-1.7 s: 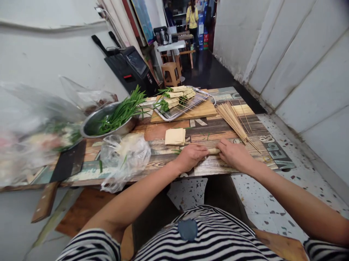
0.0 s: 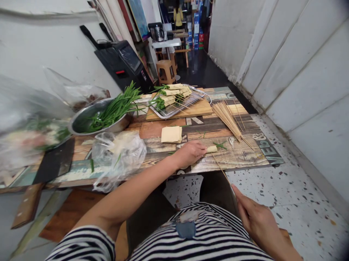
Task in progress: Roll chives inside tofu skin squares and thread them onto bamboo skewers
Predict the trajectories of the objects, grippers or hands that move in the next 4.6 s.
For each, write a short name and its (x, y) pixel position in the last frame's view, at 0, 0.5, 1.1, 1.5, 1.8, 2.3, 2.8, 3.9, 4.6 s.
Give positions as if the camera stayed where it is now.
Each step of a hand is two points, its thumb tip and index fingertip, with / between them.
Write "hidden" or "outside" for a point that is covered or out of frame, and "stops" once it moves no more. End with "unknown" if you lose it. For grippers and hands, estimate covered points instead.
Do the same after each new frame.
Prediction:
tofu skin roll with chives: (208, 149) (209, 150) (209, 148) (209, 149) (208, 144) (208, 131) (211, 134) (199, 141) (198, 153)
bamboo skewer: (224, 173) (222, 171) (218, 162) (215, 159) (215, 156) (216, 138) (222, 138) (223, 132) (216, 125)
left hand: (207, 154)/(208, 155) (206, 154)/(208, 156) (205, 153)/(208, 156) (205, 154)/(209, 152) (203, 149)/(209, 144) (202, 135)/(210, 128) (213, 141)/(211, 132) (197, 141)/(197, 139) (196, 162)/(197, 154)
right hand: (242, 202)/(231, 184) (238, 199)/(229, 180) (231, 183)/(221, 167) (224, 173)/(217, 162) (223, 164)/(216, 154) (226, 143)/(221, 141) (233, 142)/(232, 143) (235, 140)/(234, 143) (208, 162)/(200, 159)

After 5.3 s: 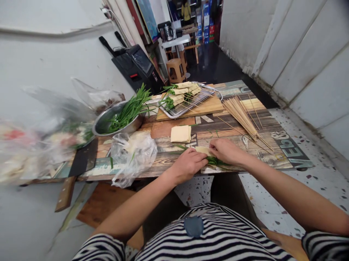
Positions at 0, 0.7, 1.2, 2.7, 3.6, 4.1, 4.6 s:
left hand: (204, 164)/(208, 163) (209, 160)/(211, 160) (207, 160)/(209, 160) (205, 155)/(207, 154) (209, 157)/(207, 160) (208, 156)/(206, 160) (206, 156)/(203, 158)
right hand: (211, 149)/(213, 152) (211, 160)/(210, 157) (213, 160)/(210, 160) (211, 159)/(210, 158) (224, 156)/(218, 151) (211, 158)/(212, 157) (209, 154)/(214, 155)

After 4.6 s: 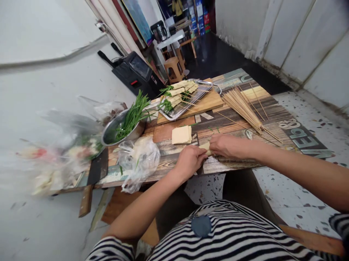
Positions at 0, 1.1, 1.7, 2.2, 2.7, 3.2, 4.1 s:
right hand: (211, 153)/(217, 154) (211, 153)/(214, 152) (212, 153)/(218, 156) (213, 151)/(220, 155) (213, 150)/(219, 154) (210, 154)/(214, 155) (209, 153)/(210, 153)

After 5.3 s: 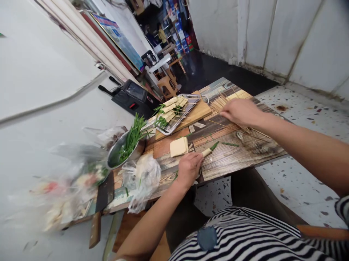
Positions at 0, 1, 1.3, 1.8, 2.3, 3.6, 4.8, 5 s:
tofu skin roll with chives: (204, 154) (206, 153) (205, 153) (205, 152) (205, 152) (204, 150) (214, 126) (218, 127)
bamboo skewer: (232, 116) (215, 79) (237, 173) (228, 174) (227, 173) (219, 166) (226, 127) (231, 130)
left hand: (203, 158)/(205, 156) (204, 158)/(206, 156) (204, 157)/(206, 157) (202, 154)/(205, 156) (201, 154)/(205, 155) (201, 153)/(203, 158) (214, 132)/(215, 134) (219, 137)/(214, 123)
right hand: (226, 111)/(230, 113) (234, 103)/(233, 99) (260, 189)/(242, 174) (268, 207)/(248, 189) (262, 203)/(244, 186) (250, 191)/(233, 176) (240, 135)/(233, 131) (242, 137)/(240, 131)

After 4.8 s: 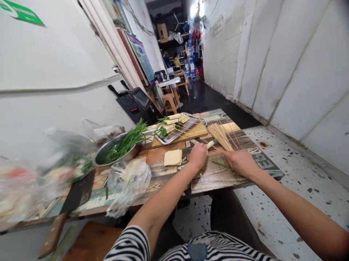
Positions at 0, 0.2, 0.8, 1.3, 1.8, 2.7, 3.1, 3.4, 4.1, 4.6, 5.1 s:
bamboo skewer: (218, 149) (221, 152) (196, 142) hidden hidden hidden hidden hidden hidden hidden hidden
tofu skin square: (173, 157) (173, 157) (173, 157) (171, 156) (172, 163) (173, 178) stops
small bunch of chives: hidden hidden hidden hidden hidden hidden (126, 140) (127, 142) (116, 143) stops
left hand: (207, 151)/(207, 152) (211, 156)/(208, 144) (165, 187)/(168, 191) (161, 193)/(164, 197) (163, 192)/(165, 196) (165, 197)/(164, 190) (137, 209)/(141, 205) (113, 214)/(124, 214) (94, 152)/(95, 146) (113, 145)/(118, 146) (103, 150)/(109, 152)
right hand: (228, 158)/(223, 153) (229, 160)/(228, 155) (189, 158)/(189, 155) (166, 161)/(169, 163) unknown

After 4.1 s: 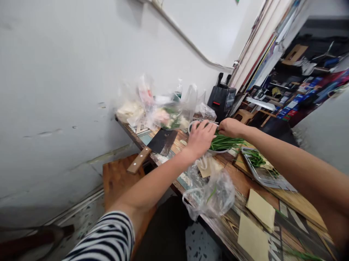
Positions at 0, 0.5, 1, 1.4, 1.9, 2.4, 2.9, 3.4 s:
small bunch of chives: (219, 135) (218, 136) (217, 133) (241, 132) (242, 142) (275, 172) (306, 216) (299, 217)
left hand: (214, 135)/(216, 129) (219, 137)/(217, 138) (208, 132)/(206, 136) (197, 125)/(194, 128) (239, 146)/(237, 141) (268, 170)/(257, 171) (289, 194)/(282, 195) (302, 212)/(288, 211)
right hand: (220, 131)/(221, 132) (221, 138)/(220, 138) (226, 135)/(227, 135) (250, 134)/(251, 134) (248, 145)/(247, 145) (285, 179)/(285, 182) (306, 199)/(315, 215) (310, 204)/(301, 205)

